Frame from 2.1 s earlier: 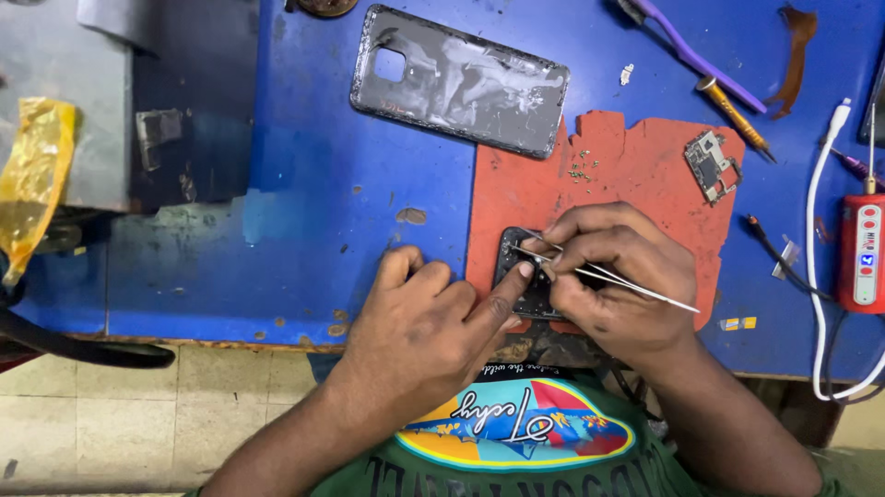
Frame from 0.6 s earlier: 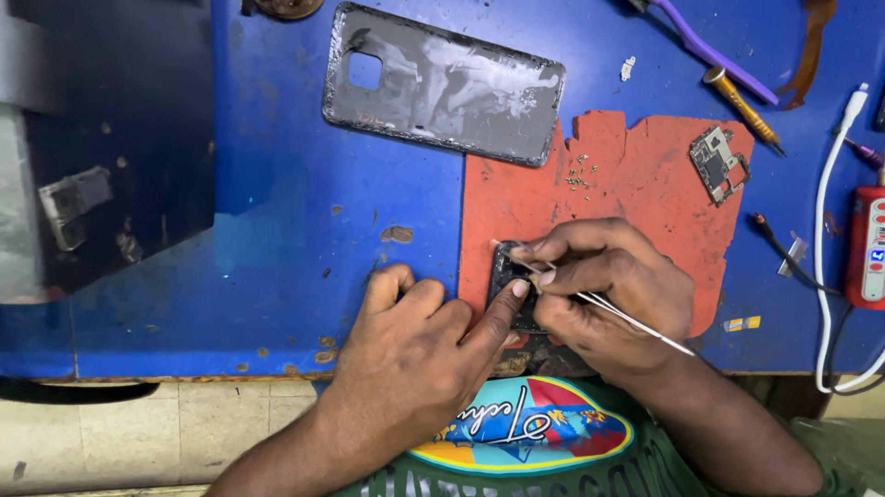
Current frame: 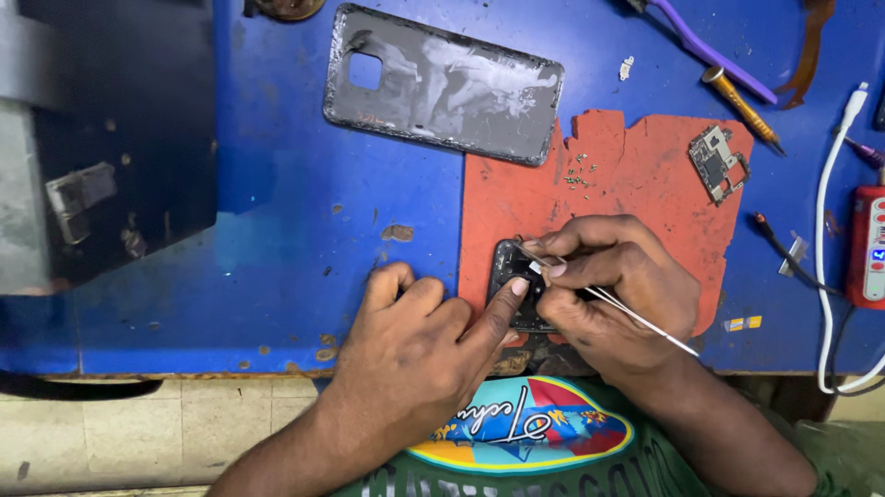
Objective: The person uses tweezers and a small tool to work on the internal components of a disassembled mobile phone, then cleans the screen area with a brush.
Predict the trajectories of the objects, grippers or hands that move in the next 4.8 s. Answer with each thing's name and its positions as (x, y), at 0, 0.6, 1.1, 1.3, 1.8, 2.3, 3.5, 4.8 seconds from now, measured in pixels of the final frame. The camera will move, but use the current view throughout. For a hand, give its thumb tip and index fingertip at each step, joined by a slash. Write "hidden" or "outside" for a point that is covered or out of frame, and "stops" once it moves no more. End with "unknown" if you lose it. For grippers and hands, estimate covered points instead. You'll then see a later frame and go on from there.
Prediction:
metal tweezers: (608, 300) (666, 342) (738, 289) (730, 289) (758, 334) (663, 318) (625, 286) hidden
opened phone body: (531, 300) (531, 300) (531, 300) (531, 300) (531, 300) (576, 288) (556, 277) (555, 275)
black motherboard cover with camera cutout: (507, 271) (507, 271) (507, 271) (507, 271) (507, 271) (507, 271) (515, 280) (462, 287)
left hand: (506, 344)/(516, 281) (514, 354)/(510, 288) (415, 265)/(394, 290) (399, 254)/(407, 236) (525, 340)/(532, 257) (535, 347)/(562, 247) (530, 344)/(577, 254) (498, 337)/(522, 250)
right hand: (542, 274)/(566, 272) (583, 318)/(622, 319) (687, 297)/(687, 291) (697, 310)/(672, 312) (783, 316)/(702, 326) (664, 344)/(592, 275) (561, 300)/(576, 233) (572, 342)/(616, 268)

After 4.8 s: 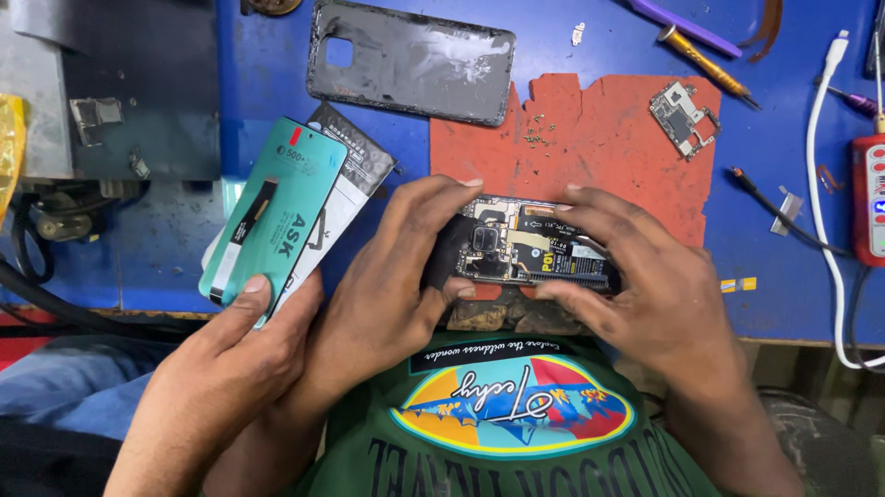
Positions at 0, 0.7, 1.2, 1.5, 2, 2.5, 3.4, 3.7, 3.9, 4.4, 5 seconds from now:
metal tweezers: hidden (586, 240) (630, 244) (603, 259) (525, 231) (524, 228) (658, 245) (644, 248) (643, 249) (639, 256) (680, 193)
black motherboard cover with camera cutout: (448, 251) (422, 234) (451, 173) (453, 173) (426, 150) stops
left hand: (468, 281)/(471, 183) (440, 280)/(433, 170) (418, 212)/(445, 125) (418, 221)/(444, 139) (453, 245)/(471, 192) unknown
right hand: (540, 288)/(566, 207) (540, 291)/(569, 200) (581, 263)/(605, 209) (577, 258)/(579, 245) (516, 264)/(524, 239) (515, 263)/(524, 239) (612, 246)/(619, 231) (602, 247)/(609, 232) (602, 250)/(609, 234) (598, 255)/(604, 239) (663, 201)/(682, 176)

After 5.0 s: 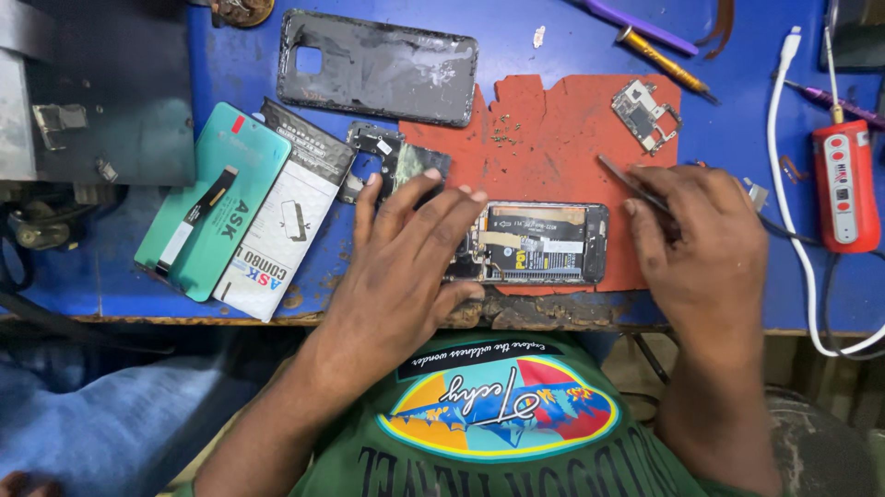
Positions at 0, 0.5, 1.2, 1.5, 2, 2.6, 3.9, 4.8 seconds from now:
metal tweezers: (639, 189) (652, 203) (652, 205) (796, 200) (681, 171) (667, 139) (663, 138) (636, 143)
opened phone body: (523, 243) (508, 243) (501, 243) (507, 238) (521, 241) (526, 239) stops
left hand: (476, 294)/(477, 195) (479, 302)/(475, 202) (455, 296)/(453, 194) (490, 297)/(496, 195) (517, 289)/(549, 217) (520, 277)/(558, 229) (519, 282)/(567, 241) (522, 274)/(587, 223)
right hand: (627, 199)/(641, 174) (524, 297)/(560, 161) (655, 230)/(662, 193) (710, 214)/(720, 199) (633, 191)/(648, 167) (632, 180)/(631, 150) (630, 180)/(623, 158) (619, 183)/(608, 169)

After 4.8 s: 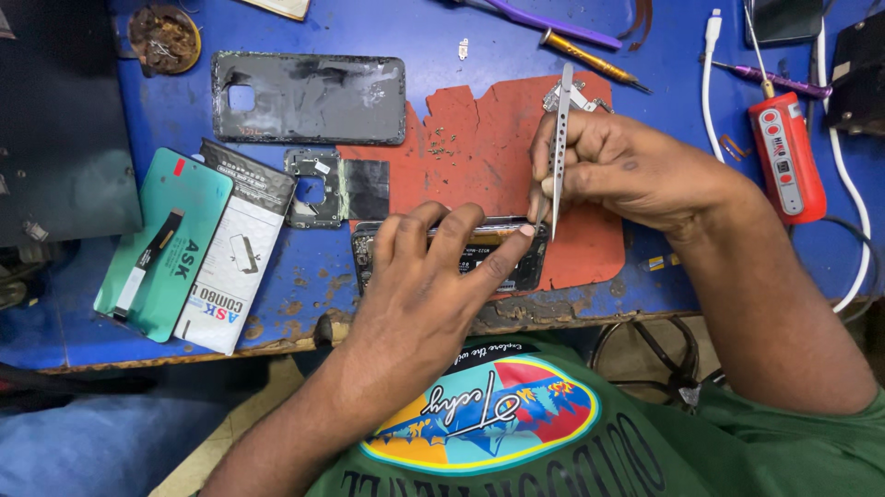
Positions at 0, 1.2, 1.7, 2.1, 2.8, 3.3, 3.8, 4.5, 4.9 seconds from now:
metal tweezers: (560, 148) (554, 187) (559, 186) (579, 198) (726, 423) (687, 361) (660, 188) (651, 184) (657, 198)
opened phone body: (473, 255) (490, 262) (493, 262) (490, 262) (491, 258) (473, 256) (443, 262) (448, 270) (448, 257)
small black speaker module: (532, 258) (528, 261) (527, 261) (527, 259) (563, 331) (586, 243) (556, 260) stops
left hand: (473, 285)/(524, 230) (472, 292)/(504, 212) (473, 292)/(505, 213) (476, 296)/(501, 211) (474, 300)/(494, 208) (464, 317)/(463, 216) (386, 326)/(373, 221) (386, 335)/(379, 228) (414, 311)/(359, 202)
right hand: (557, 187)/(546, 174) (569, 217)/(547, 191) (562, 217)/(548, 193) (588, 240)/(570, 217) (600, 370)/(654, 375) (624, 262)/(651, 294) (685, 199)/(710, 173) (690, 201)/(706, 174) (617, 235)/(628, 205)

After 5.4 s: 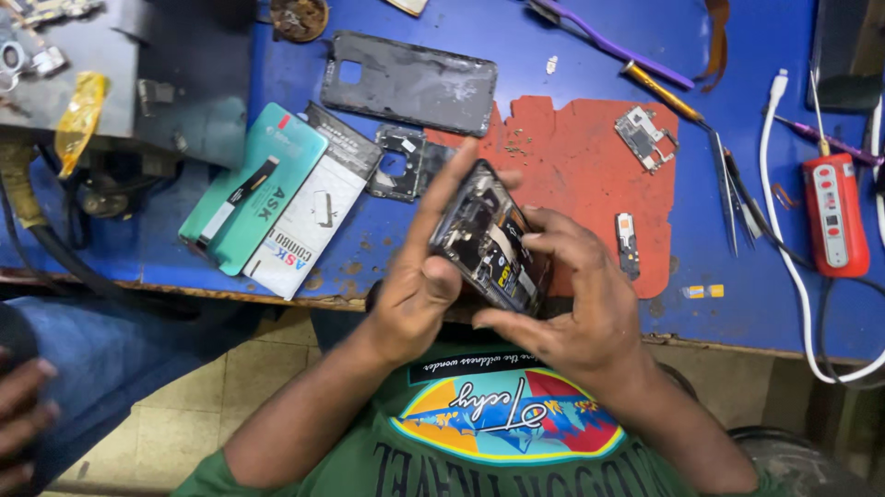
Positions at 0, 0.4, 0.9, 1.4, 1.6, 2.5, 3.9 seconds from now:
opened phone body: (491, 242) (490, 281) (495, 294) (490, 305) (489, 308) (469, 256) (852, 173)
left hand: (438, 277)/(461, 153) (444, 235)/(509, 174) (476, 239)/(522, 181) (480, 240)/(530, 193) (486, 244)/(535, 200) (385, 186)/(484, 138) (364, 166)/(400, 84)
right hand: (474, 324)/(534, 235) (525, 282)/(538, 265) (514, 285)/(521, 266) (517, 294)/(520, 272) (520, 299)/(519, 279) (549, 417)/(570, 377) (789, 310)/(875, 223)

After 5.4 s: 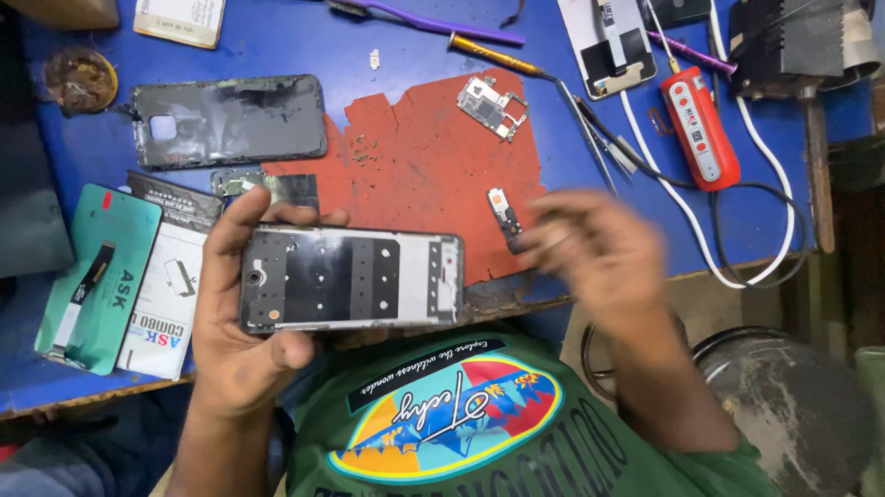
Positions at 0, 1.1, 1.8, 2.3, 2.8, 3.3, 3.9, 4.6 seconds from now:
opened phone body: (353, 280) (420, 280) (431, 250) (420, 259) (428, 261) (428, 261) (428, 261) (424, 249)
small thin blade tool: hidden hidden hidden hidden hidden (404, 366) (465, 241) (458, 223)
left hand: (303, 352)/(267, 200) (389, 351)/(343, 223) (23, 411)/(20, 414) outside outside (385, 367)/(376, 341) (358, 327)/(304, 235) (361, 313)/(311, 228)
right hand: (551, 233)/(542, 208) (449, 329)/(441, 246) (449, 299)/(443, 222) (447, 304)/(427, 220) (457, 283)/(453, 239) (431, 373)/(427, 358) (476, 243)/(472, 221) (467, 227)/(462, 205)

